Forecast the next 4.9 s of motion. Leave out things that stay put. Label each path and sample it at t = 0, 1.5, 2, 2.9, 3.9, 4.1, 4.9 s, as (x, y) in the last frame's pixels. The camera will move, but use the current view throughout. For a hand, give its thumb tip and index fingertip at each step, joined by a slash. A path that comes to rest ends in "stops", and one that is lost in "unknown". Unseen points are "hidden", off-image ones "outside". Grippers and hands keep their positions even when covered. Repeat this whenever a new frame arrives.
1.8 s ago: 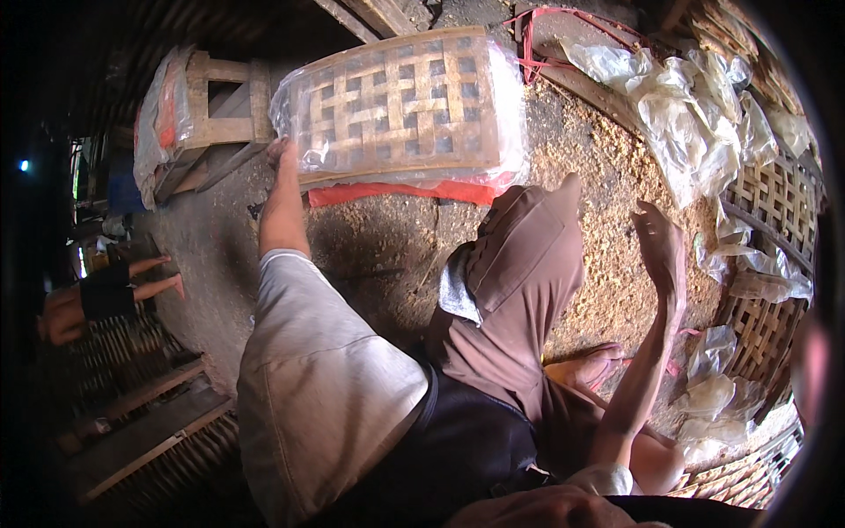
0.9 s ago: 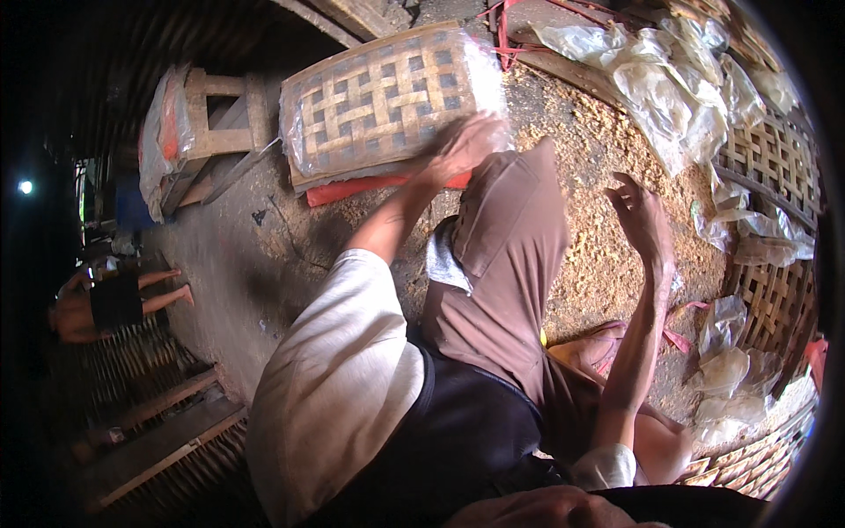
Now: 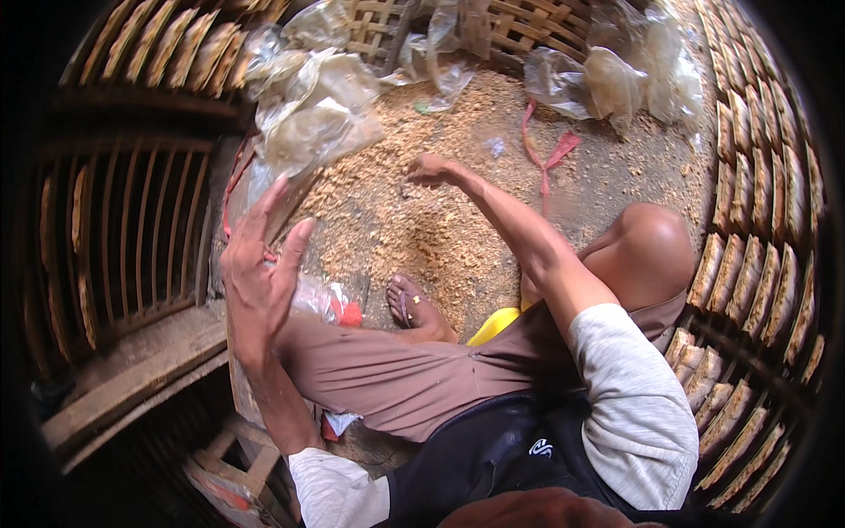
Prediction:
woven bamboo lattice tray: (376, 32) (376, 32) (360, 26) (398, 70) (372, 130) (382, 134) (380, 170)
left hand: (304, 222)/(285, 182) (379, 204)/(364, 180) (374, 202)/(358, 177) (285, 157)/(238, 136) (248, 156)/(271, 156) (239, 162)/(279, 151) (297, 175)/(298, 161)
right hand: (404, 178)/(408, 177) outside outside outside (465, 40)/(452, 44) (459, 41)/(455, 44) (297, 176)/(289, 145)

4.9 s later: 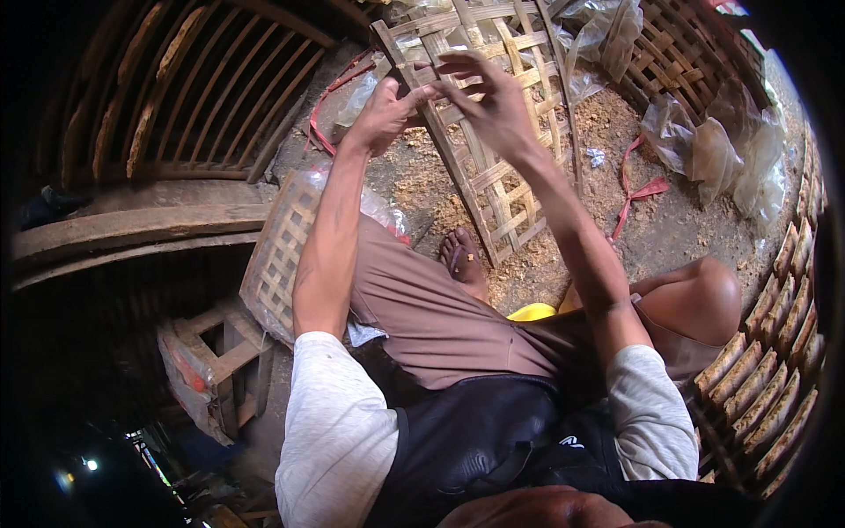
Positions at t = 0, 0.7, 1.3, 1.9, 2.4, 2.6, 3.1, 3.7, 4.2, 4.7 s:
woven bamboo lattice tray: (499, 125) (523, 114) (506, 125) (508, 114) stops
left hand: (431, 91)/(433, 81) (443, 111)/(453, 92) (426, 75)/(447, 84) (420, 69)/(440, 74) (417, 73)/(435, 76) (417, 73)/(432, 79) (416, 73)/(430, 82) (419, 74)/(429, 77) stops
right hand: (439, 87)/(442, 60) (431, 88)/(429, 68) (467, 87)/(459, 78) (446, 131)/(444, 131) (449, 144)/(448, 137) (458, 146)/(456, 140) (457, 142)/(456, 137) (464, 155)/(462, 151) (461, 170)/(464, 171) (458, 167)/(462, 164)

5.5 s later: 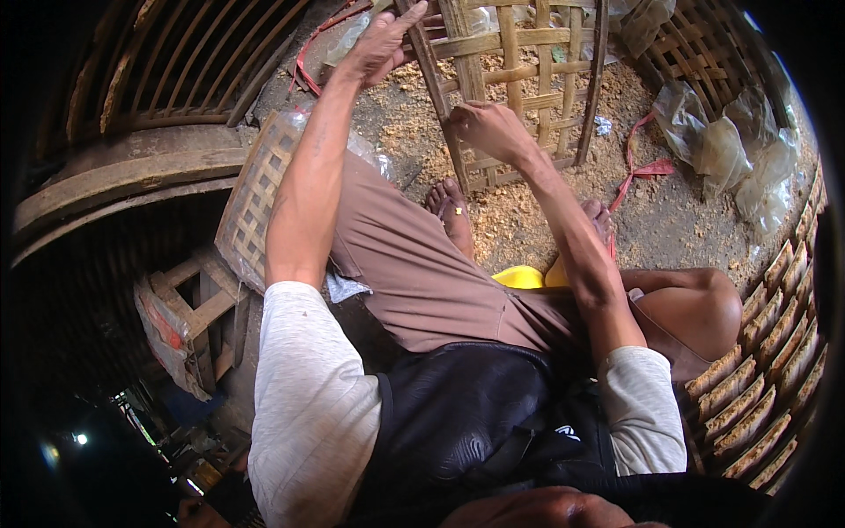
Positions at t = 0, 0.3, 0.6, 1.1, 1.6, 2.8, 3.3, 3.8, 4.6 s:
woven bamboo lattice tray: (512, 66) (520, 60) (518, 38) (487, 2) (483, 0) outside outside outside outside
left hand: (424, 5)/(438, 7) (446, 3)/outside outside outside outside outside (217, 29)/(234, 18) (211, 39)/(232, 25) (200, 53)/(216, 42)
right hand: (455, 125)/(454, 120) (462, 118)/(461, 112) (452, 94)/(451, 83) (444, 59)/(452, 57) (454, 68)/(458, 60) (463, 84)/(451, 75) (460, 84)/(443, 37) (495, 70)/(485, 35) (511, 76)/(507, 37)

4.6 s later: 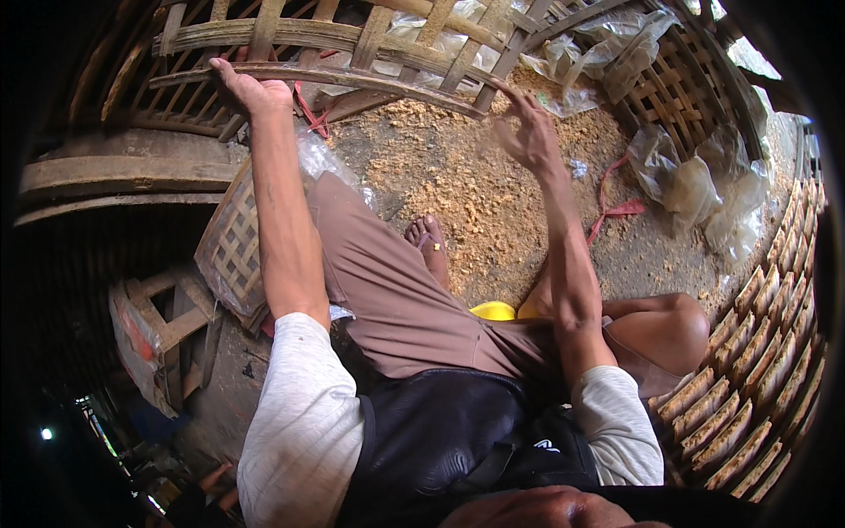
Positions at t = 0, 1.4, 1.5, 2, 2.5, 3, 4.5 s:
woven bamboo lattice tray: (383, 29) (384, 21) (364, 32) (362, 130) (371, 60) (346, 90) (255, 242)
left hand: (210, 62)/(226, 54) (219, 89)/(262, 49) (225, 86)/(261, 53) (251, 79)/(276, 54) (254, 51)/(280, 22) (258, 145)/(287, 116) (248, 295)/(248, 298)
right hand: (496, 120)/(496, 83) (595, 92)/(540, 81) (588, 93)/(536, 82) (550, 120)/(533, 109) (544, 96)/(535, 80) (499, 86)/(508, 70) (483, 124)/(475, 126)

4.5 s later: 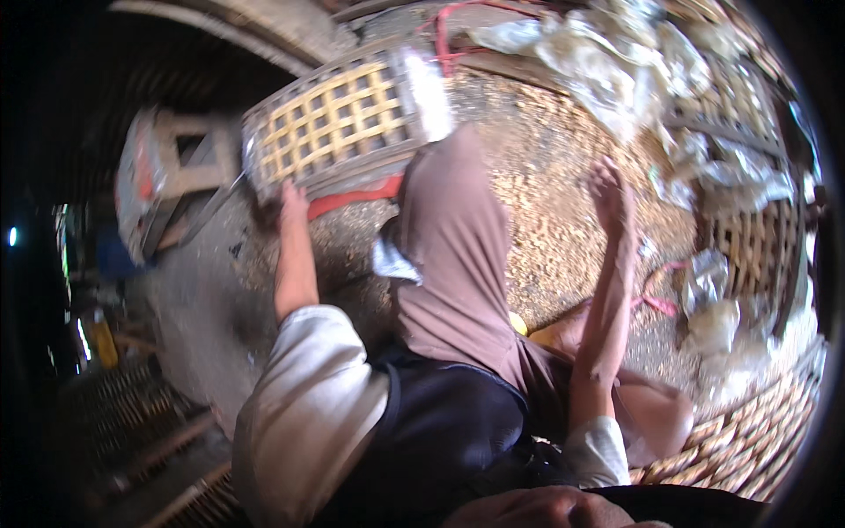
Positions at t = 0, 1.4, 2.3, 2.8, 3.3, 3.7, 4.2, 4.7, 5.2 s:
woven bamboo lattice tray: (333, 121) (508, 161) stops
left hand: (298, 166)/(295, 169) (589, 154)/(596, 128) unknown
right hand: (616, 164)/(606, 160) (668, 268)/(671, 267) (676, 246)/(677, 250) (675, 253)/(674, 257) (672, 252)/(671, 256) (672, 253)/(670, 256) (671, 253)/(670, 254) (669, 257)/(667, 256) (667, 259)/(666, 260)

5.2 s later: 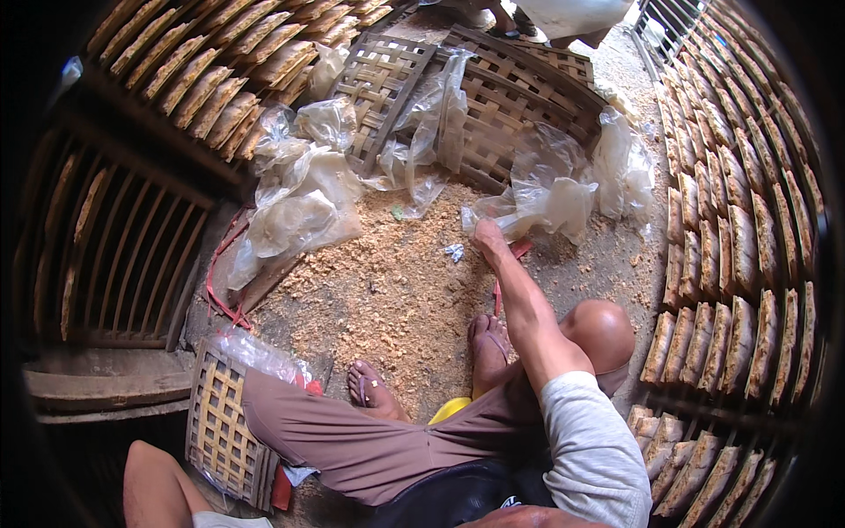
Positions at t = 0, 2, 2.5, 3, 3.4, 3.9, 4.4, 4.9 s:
translucent plastic sheet: (507, 211) (486, 199) (351, 229) (300, 280) (298, 253) (302, 241) (295, 270) (309, 294)
right hand: (477, 233)/(480, 233) (453, 200)/(462, 179) (345, 185)/(347, 189) (326, 207)/(330, 188) (348, 186)/(339, 187) (342, 185)/(343, 185) (323, 224)/(317, 222) (319, 231)/(314, 229)

